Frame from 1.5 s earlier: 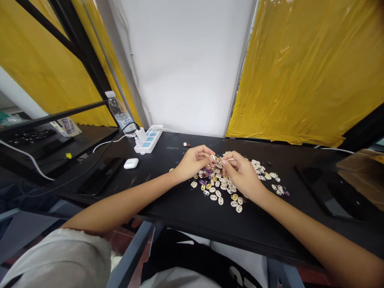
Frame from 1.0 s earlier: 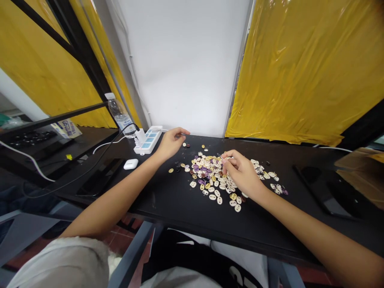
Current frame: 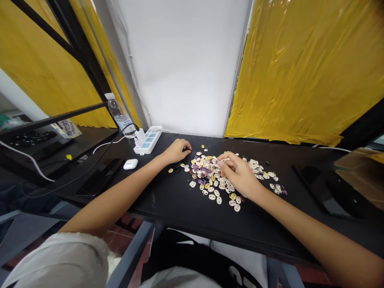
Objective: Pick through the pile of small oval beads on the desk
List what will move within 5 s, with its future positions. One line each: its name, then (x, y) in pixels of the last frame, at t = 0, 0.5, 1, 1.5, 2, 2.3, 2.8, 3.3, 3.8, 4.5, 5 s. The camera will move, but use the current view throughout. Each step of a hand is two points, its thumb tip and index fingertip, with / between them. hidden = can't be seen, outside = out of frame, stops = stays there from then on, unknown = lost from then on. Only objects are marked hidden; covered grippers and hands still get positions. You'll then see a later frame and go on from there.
small screwdriver with red and purple handle: (225, 160) (224, 160) (224, 160) (220, 161) (220, 163) (220, 163) (219, 166) (220, 166) (221, 162) (227, 158) (225, 161)
left hand: (190, 151)/(191, 151) (189, 153)/(194, 151) (202, 156)/(207, 153) (212, 165)/(212, 158) (213, 162)/(218, 157) (213, 161)/(216, 157) (213, 163)/(215, 161) (216, 164)/(215, 163) (216, 158)/(215, 156) (212, 156)/(215, 154) (217, 162)/(218, 160)
right hand: (219, 163)/(218, 163) (219, 164)/(218, 163) (219, 164)/(218, 162) (219, 164)/(219, 167) (223, 167)/(219, 165) (223, 166)/(218, 165) (221, 170)/(220, 171) (221, 171)/(219, 173) (219, 164)/(221, 165) (224, 161)/(222, 160) (221, 165)/(218, 163)

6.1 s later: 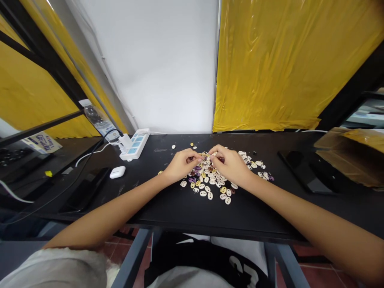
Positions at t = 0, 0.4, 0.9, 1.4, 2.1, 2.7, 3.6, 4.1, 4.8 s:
small screwdriver with red and purple handle: (213, 154) (215, 152) (250, 133) (262, 149) (263, 151) stops
left hand: (201, 160)/(203, 161) (198, 155)/(204, 154) (196, 155)/(200, 153) (203, 168)/(212, 164) (203, 173)/(215, 173) (211, 169)/(223, 169) (220, 179)/(231, 183) (229, 190)/(238, 188) (225, 181)/(230, 182)
right hand: (212, 157)/(209, 156) (216, 152)/(214, 152) (244, 135)/(245, 137) (252, 142)/(253, 145) (227, 153)/(219, 141) (234, 164)/(223, 160) (243, 166)/(238, 165) (241, 164)/(235, 160) (237, 173)/(231, 171)

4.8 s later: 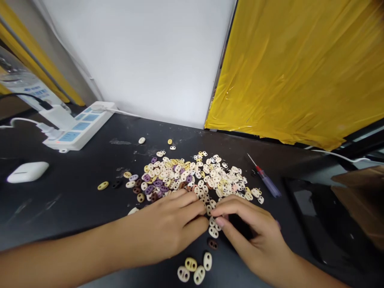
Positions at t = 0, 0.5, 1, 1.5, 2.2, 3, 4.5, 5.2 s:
black oval bead: hidden hidden (196, 203) (197, 209) (198, 226) (190, 266) hidden (117, 166)
left hand: (200, 228)/(207, 230) (189, 205)/(198, 202) (196, 202)/(203, 195) (197, 207)/(206, 197) (199, 227)/(206, 218) (197, 262)/(202, 251) (132, 152)/(136, 158) (159, 202)/(163, 208)
right hand: (222, 220)/(213, 219) (212, 203)/(212, 197) (208, 210)/(209, 203) (208, 215)/(211, 208) (203, 227)/(211, 224) (197, 277)/(210, 257) (217, 210)/(205, 191) (210, 215)/(197, 189)

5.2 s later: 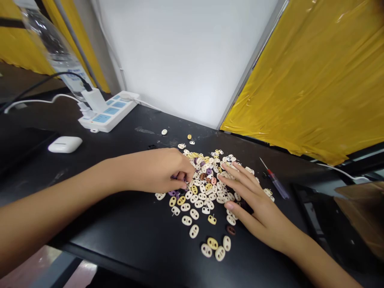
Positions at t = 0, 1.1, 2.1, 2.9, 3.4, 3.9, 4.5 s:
left hand: (186, 184)/(188, 191) (189, 185)/(189, 188) (196, 172)/(202, 173) (204, 171)/(204, 168) (201, 168)/(203, 167) (200, 163)/(202, 161) (204, 167)/(203, 162)
right hand: (228, 203)/(219, 179) (210, 173)/(205, 171) (212, 169)/(202, 164) (211, 168)/(208, 165) stops

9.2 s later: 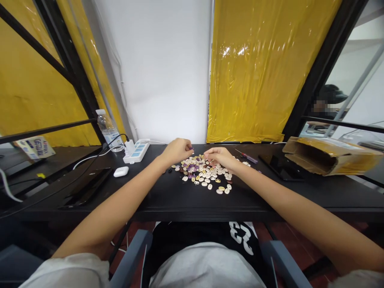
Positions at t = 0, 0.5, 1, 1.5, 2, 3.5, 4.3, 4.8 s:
purple oval bead: (192, 150) (179, 154) (167, 159) (155, 163) stops
left hand: (192, 151)/(191, 151) (159, 164)/(162, 164) (160, 166)/(163, 165) (167, 161)/(172, 160) (167, 151)/(172, 149) (181, 159)/(183, 159) (185, 180)/(182, 178) (187, 183)/(182, 181)
right hand: (205, 157)/(204, 156) (204, 160)/(204, 160) (203, 160)/(204, 161) (202, 159)/(204, 161) (202, 160)/(204, 161) (204, 168)/(199, 169) stops

